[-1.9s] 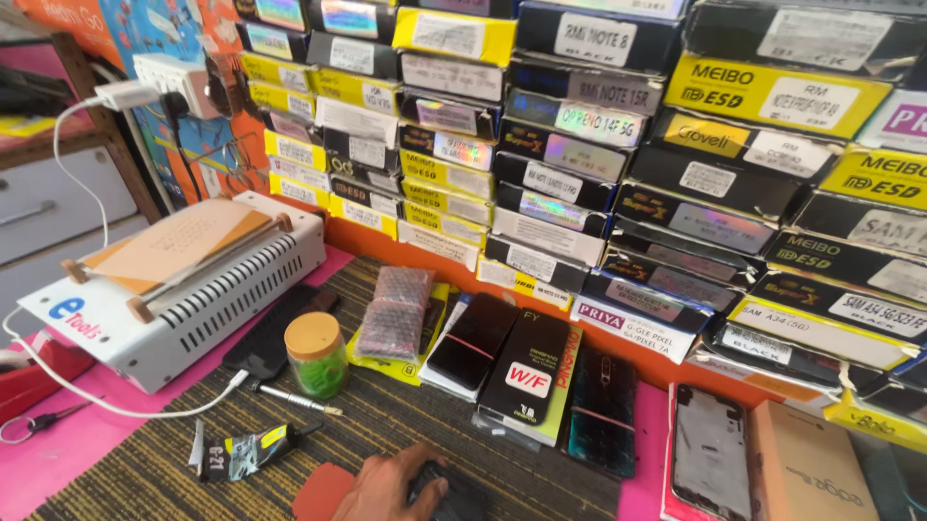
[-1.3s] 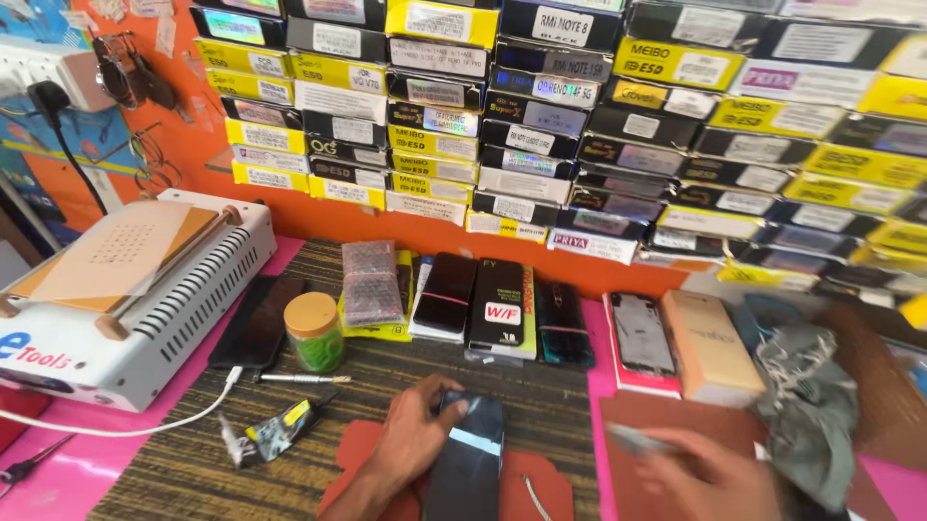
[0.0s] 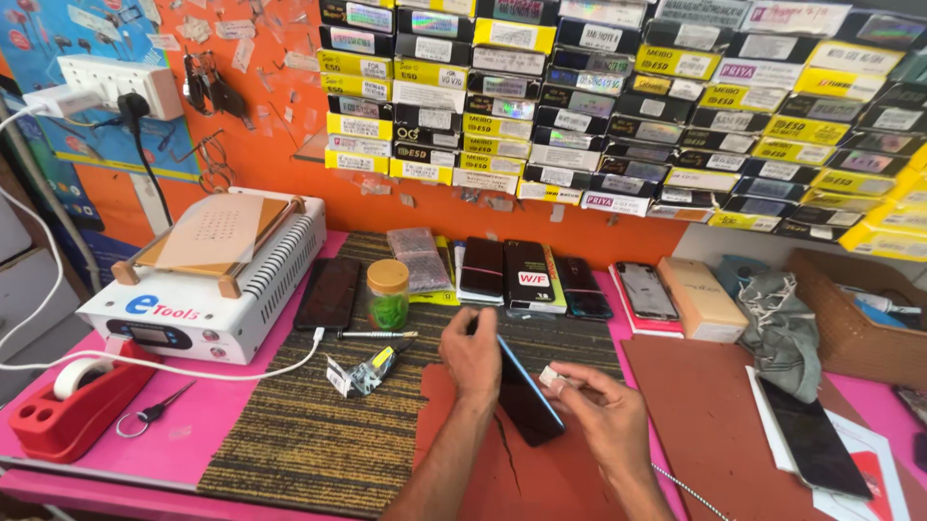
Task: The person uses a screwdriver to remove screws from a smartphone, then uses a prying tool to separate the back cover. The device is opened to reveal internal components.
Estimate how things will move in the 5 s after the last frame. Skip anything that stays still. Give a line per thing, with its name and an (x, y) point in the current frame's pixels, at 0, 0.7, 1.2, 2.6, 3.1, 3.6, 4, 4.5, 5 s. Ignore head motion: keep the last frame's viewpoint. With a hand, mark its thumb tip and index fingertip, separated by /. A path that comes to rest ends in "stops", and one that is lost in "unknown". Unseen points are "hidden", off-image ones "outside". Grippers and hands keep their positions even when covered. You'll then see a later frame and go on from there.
light blue smartphone with black screen: (524, 391) (541, 416) (546, 417) (554, 414) (546, 387) (559, 400) (569, 406) (575, 416) (588, 439)
small flat metal prying blade: (550, 378) (562, 394) (567, 394) hidden hidden hidden hidden hidden hidden
left hand: (485, 312)/(486, 327) (497, 337)/(497, 351) (502, 333)/(505, 347) (525, 327)/(523, 350) (569, 360)/(532, 334) (564, 360)/(530, 325) (590, 400)/(543, 329) (602, 428)/(553, 333) (595, 468)/(592, 365)
right hand: (562, 387)/(557, 366) (567, 400)/(559, 384) (574, 405)/(566, 389) (576, 436)/(569, 400) (580, 405)/(567, 387) (585, 414)/(577, 398) (604, 384)/(602, 363) (629, 373)/(620, 354) (647, 398)/(646, 400)

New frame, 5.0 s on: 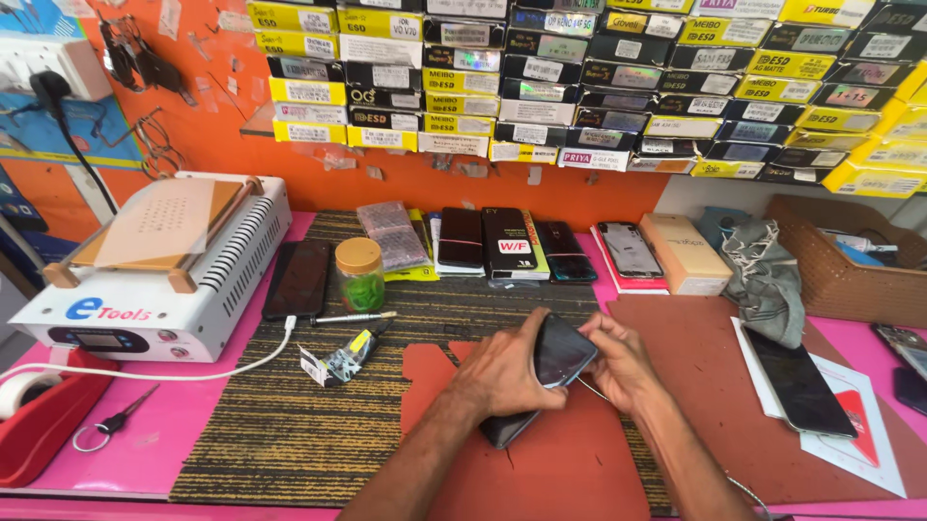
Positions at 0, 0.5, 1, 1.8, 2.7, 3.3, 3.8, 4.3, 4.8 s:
light blue smartphone with black screen: (543, 373) (494, 354) (492, 357) (500, 365) (496, 353) (541, 380) (556, 383) stops
small flat metal prying blade: hidden hidden (600, 382) (547, 387) hidden hidden (590, 357) (585, 358) (582, 362)
left hand: (555, 393)/(535, 305) (516, 337)/(491, 308) (502, 322)/(459, 317) (512, 327)/(464, 319) (495, 313)/(451, 321) (549, 434)/(548, 323) (559, 421)/(547, 333) (559, 421)/(543, 343) (559, 422)/(538, 350)
right hand: (586, 326)/(586, 328) (577, 362)/(571, 345) (601, 383)/(605, 368) (551, 394)/(550, 373) (594, 382)/(589, 371) (574, 390)/(577, 382) (602, 368)/(596, 346) (590, 370)/(589, 352) (584, 367)/(585, 353)

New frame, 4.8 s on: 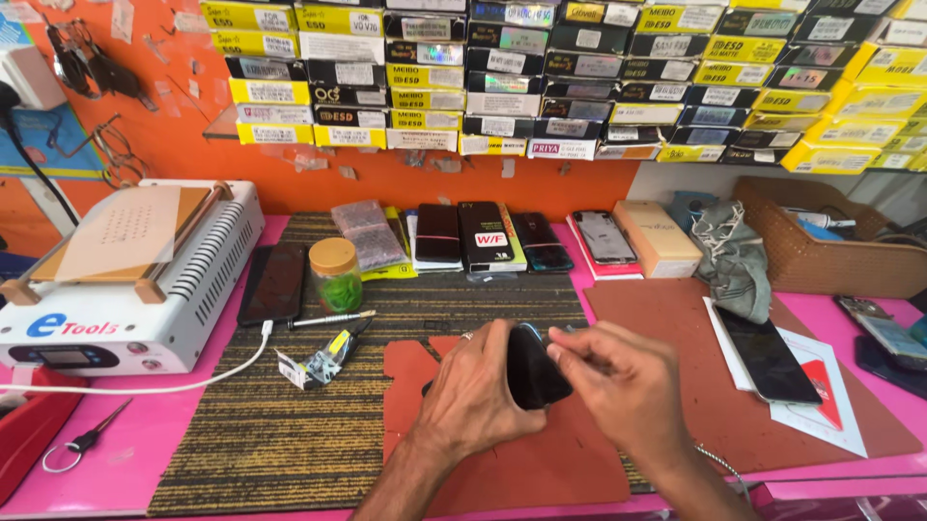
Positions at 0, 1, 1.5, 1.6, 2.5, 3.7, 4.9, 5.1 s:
light blue smartphone with black screen: (530, 369) (517, 363) (509, 366) (508, 366) (493, 356) (513, 394) (497, 335) (494, 337)
small flat metal prying blade: (550, 342) (598, 339) (557, 374) (555, 375) (579, 348) (586, 329) stops
left hand: (535, 403)/(512, 334) (536, 401)/(504, 322) (532, 399)/(493, 328) (533, 399)/(495, 329) (499, 382)/(493, 293) (530, 402)/(539, 374) (518, 347)/(525, 324) (515, 347)/(522, 324)
right hand: (556, 348)/(556, 334) (616, 347)/(608, 326) (576, 386)/(568, 365) (575, 388)/(566, 365) (589, 356)/(584, 343) (703, 235)/(710, 202) (681, 207)/(674, 180) (677, 187)/(683, 162)

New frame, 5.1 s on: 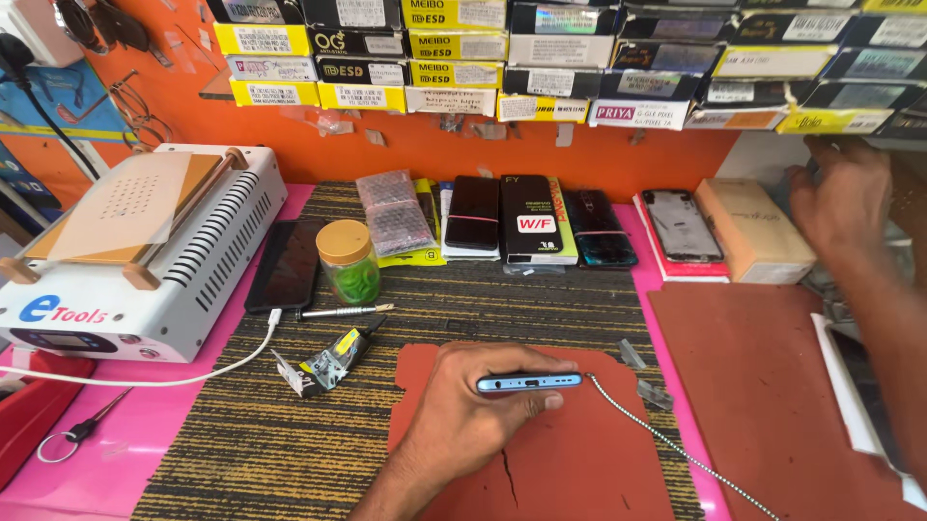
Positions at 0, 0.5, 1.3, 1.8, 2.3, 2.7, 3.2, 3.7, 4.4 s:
light blue smartphone with black screen: (527, 384) (510, 378) (499, 386) (504, 389) (503, 387) (507, 392) (505, 388) stops
blue and black precision screwdriver: hidden (613, 385) (605, 358) (581, 374) (571, 394) (557, 411) (550, 412) (547, 400) (559, 390)
left hand: (554, 401)/(567, 369) (534, 393)/(542, 368) (528, 414)/(530, 390) (528, 419)/(532, 392) (531, 419)/(534, 391) (532, 422)/(538, 394) (532, 418)/(536, 394) stops
right hand: (799, 179)/(813, 144) (631, 328)/(629, 318) (582, 385)/(679, 297) (548, 396)/(640, 331) (542, 411)/(618, 364) (511, 423)/(607, 370) (525, 432)/(596, 373) (533, 412)/(589, 359) (540, 411)/(602, 349)

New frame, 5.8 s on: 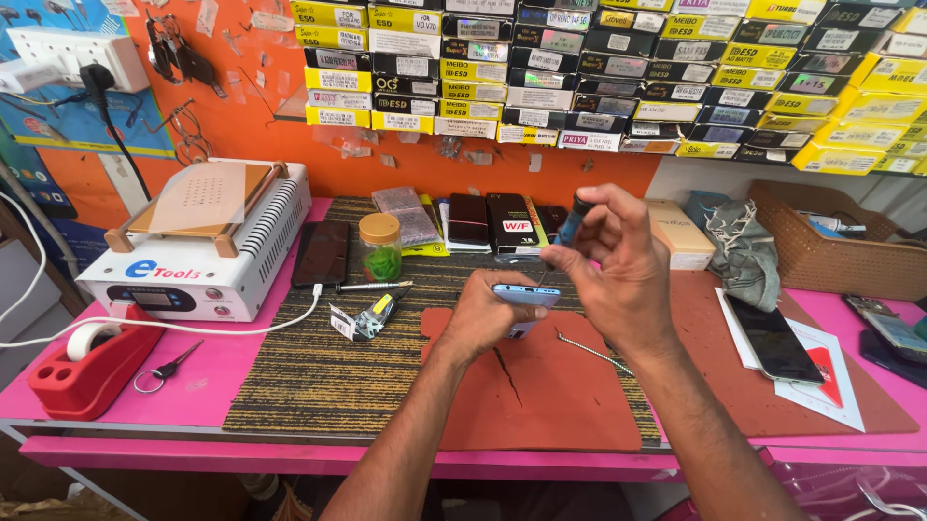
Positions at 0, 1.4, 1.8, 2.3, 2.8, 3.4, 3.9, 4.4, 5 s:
light blue smartphone with black screen: (524, 298) (484, 354) (479, 356) (493, 361) (494, 363) (504, 349) (489, 357) (477, 354) (482, 353)
blue and black precision screwdriver: (566, 233) (615, 335) (600, 380) (608, 398) (606, 402) (604, 389) (608, 387) (589, 381) (592, 391)
left hand: (544, 314)/(543, 299) (555, 382)/(534, 328) (556, 403)/(532, 344) (545, 415)/(544, 348) (546, 415)/(546, 349) (543, 405)/(551, 332) (536, 404)/(543, 334) (536, 390)/(533, 340) (535, 366)/(539, 342)
right hand: (548, 251)/(587, 189) (621, 335)/(650, 316) (600, 385)/(602, 371) (615, 403)/(609, 394) (615, 402)/(608, 399) (615, 392)/(607, 391) (602, 391)/(601, 382) (585, 387)/(588, 381) (586, 398)/(595, 394)

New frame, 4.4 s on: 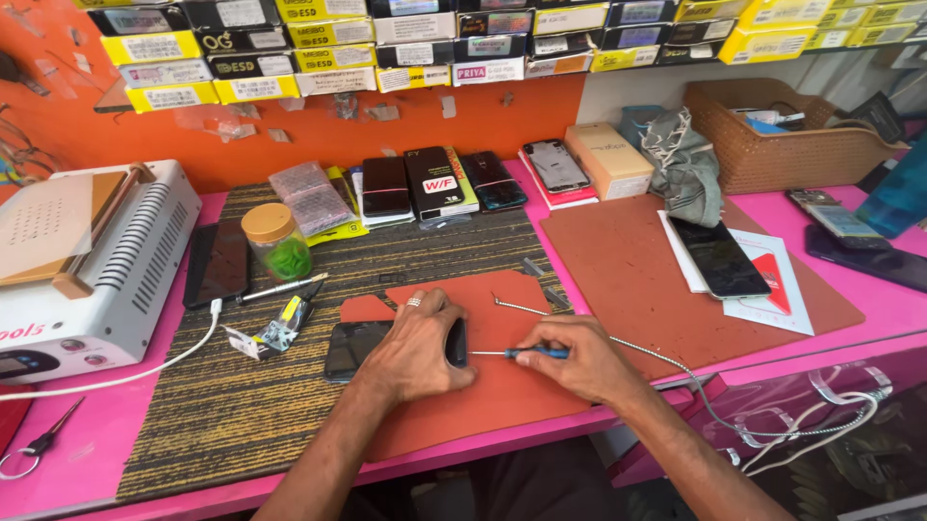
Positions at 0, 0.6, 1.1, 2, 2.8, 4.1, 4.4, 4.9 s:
blue and black precision screwdriver: (524, 352) (526, 365) (526, 369) (528, 371) (518, 382) (493, 395) (499, 399) (504, 390)
left hand: (466, 376)/(459, 319) (456, 354)/(460, 323) (450, 349)/(459, 325) (451, 348)/(460, 327) (450, 330)/(452, 332) (468, 310)/(441, 341) stops
right hand: (520, 360)/(524, 352) (519, 375)/(531, 367) (518, 377)/(526, 363) (521, 389)/(537, 368) (520, 387)/(524, 378) (496, 413)/(502, 401) (501, 414)/(508, 404) (506, 399)/(515, 389)

